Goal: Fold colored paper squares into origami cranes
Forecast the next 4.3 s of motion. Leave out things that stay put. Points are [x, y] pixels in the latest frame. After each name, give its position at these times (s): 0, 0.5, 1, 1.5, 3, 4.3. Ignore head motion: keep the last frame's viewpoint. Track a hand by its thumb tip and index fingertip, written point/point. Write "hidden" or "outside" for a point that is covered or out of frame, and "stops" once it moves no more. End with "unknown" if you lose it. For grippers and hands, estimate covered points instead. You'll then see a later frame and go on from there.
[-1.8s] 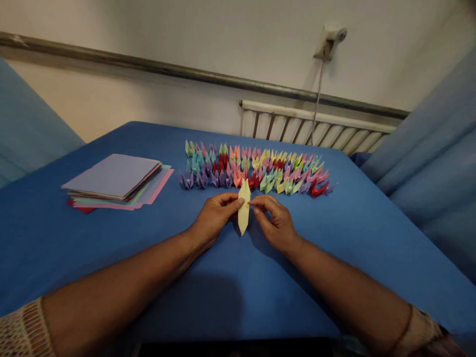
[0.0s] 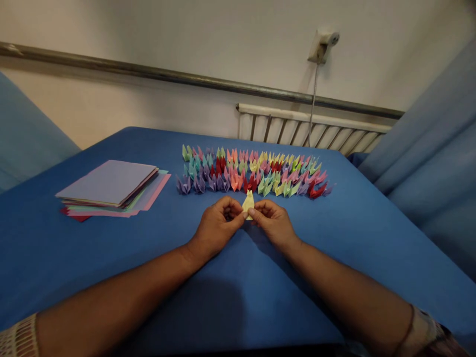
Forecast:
pale yellow origami paper crane: [248, 206] [249, 208] [253, 216] [254, 219] [247, 203] [247, 207]
left hand: [250, 214]/[241, 213] [253, 219]/[242, 221] [256, 228]/[244, 228] [258, 226]/[252, 226] [250, 214]/[240, 214] [253, 216]/[248, 212]
right hand: [248, 210]/[253, 211] [249, 211]/[253, 215] [256, 204]/[257, 213] [255, 204]/[258, 215] [247, 213]/[252, 214] [249, 214]/[253, 217]

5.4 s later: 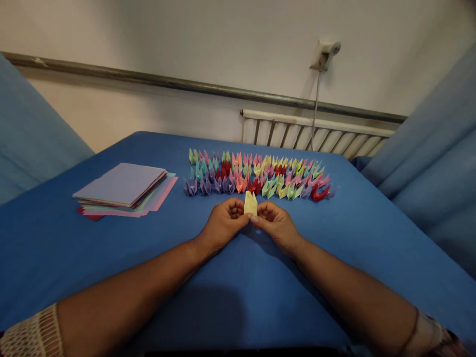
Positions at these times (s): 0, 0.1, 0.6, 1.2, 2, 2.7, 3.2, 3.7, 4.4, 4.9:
pale yellow origami paper crane: [251, 205] [252, 204] [250, 207] [255, 205] [245, 208] [252, 216] [252, 219] stops
left hand: [256, 215]/[248, 211] [256, 215]/[248, 211] [254, 212]/[247, 216] [256, 216]/[249, 218] [253, 208]/[249, 208] [256, 213]/[257, 215] [256, 213]/[256, 218] [260, 220]/[258, 224] stops

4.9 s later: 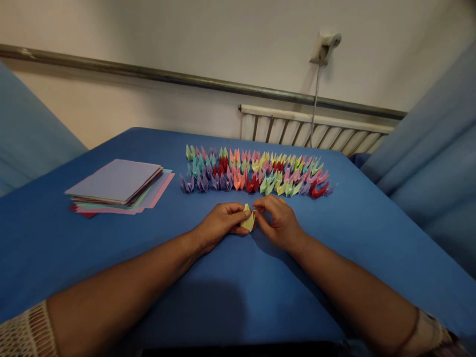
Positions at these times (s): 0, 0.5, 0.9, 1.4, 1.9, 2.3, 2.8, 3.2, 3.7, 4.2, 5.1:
pale yellow origami paper crane: [248, 219] [247, 219] [247, 216] [248, 216] [248, 216] [248, 215] [247, 213] [247, 212] [246, 211] [244, 207] [247, 210]
left hand: [255, 213]/[252, 220] [254, 211]/[251, 219] [255, 212]/[252, 216] [255, 212]/[253, 215] [255, 212]/[253, 215] [255, 211]/[255, 212] [254, 210]/[252, 212] [255, 212]/[254, 214] [254, 211]/[252, 214] [251, 207]/[248, 207] [254, 210]/[255, 207]

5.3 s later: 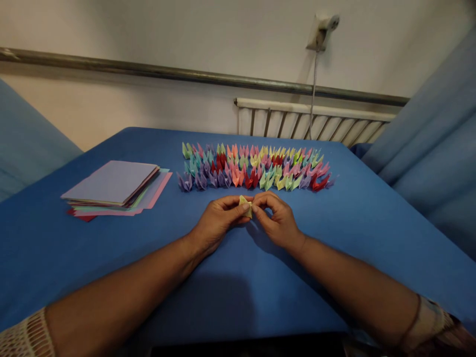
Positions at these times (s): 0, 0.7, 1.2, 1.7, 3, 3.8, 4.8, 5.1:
left hand: [253, 205]/[253, 200] [253, 205]/[253, 205] [249, 202]/[249, 201] [250, 202]/[251, 201] [251, 203]/[247, 207] [251, 204]/[246, 204] [257, 210]/[251, 208] [255, 210]/[249, 211]

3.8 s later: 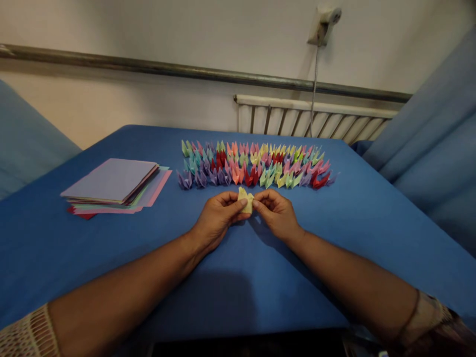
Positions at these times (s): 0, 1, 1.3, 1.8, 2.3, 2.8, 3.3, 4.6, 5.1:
pale yellow origami paper crane: [245, 201] [249, 207] [249, 206] [252, 203] [250, 202] [255, 204] [251, 201] [246, 198] [250, 202]
left hand: [250, 201]/[246, 201] [256, 208]/[251, 206] [255, 208]/[248, 209] [252, 205]/[250, 203] [249, 203]/[245, 203] [247, 200]/[246, 198] [243, 192]/[242, 197] [247, 204]/[242, 203] [249, 205]/[247, 206]

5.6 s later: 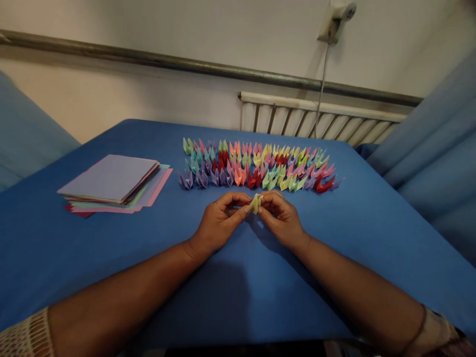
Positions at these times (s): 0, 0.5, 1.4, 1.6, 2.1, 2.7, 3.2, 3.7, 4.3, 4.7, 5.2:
pale yellow origami paper crane: [256, 204] [256, 209] [253, 208] [252, 207] [253, 208] [252, 213] [250, 212] [251, 213] [249, 202] [249, 210] [250, 214]
left hand: [252, 209]/[252, 202] [256, 215]/[256, 205] [251, 208]/[248, 208] [250, 206]/[245, 203] [254, 213]/[250, 214] [247, 212]/[246, 212] [249, 213]/[250, 214] [242, 214]/[245, 216] [239, 202]/[239, 202] [241, 210]/[244, 212] [247, 212]/[249, 211]
right hand: [257, 210]/[257, 207] [256, 214]/[258, 211] [259, 210]/[260, 210] [258, 212]/[258, 210] [256, 212]/[254, 210] [258, 213]/[258, 211] [252, 216]/[254, 213] [261, 217]/[260, 219] [264, 209]/[263, 211] [261, 214]/[261, 216] [257, 214]/[259, 219]

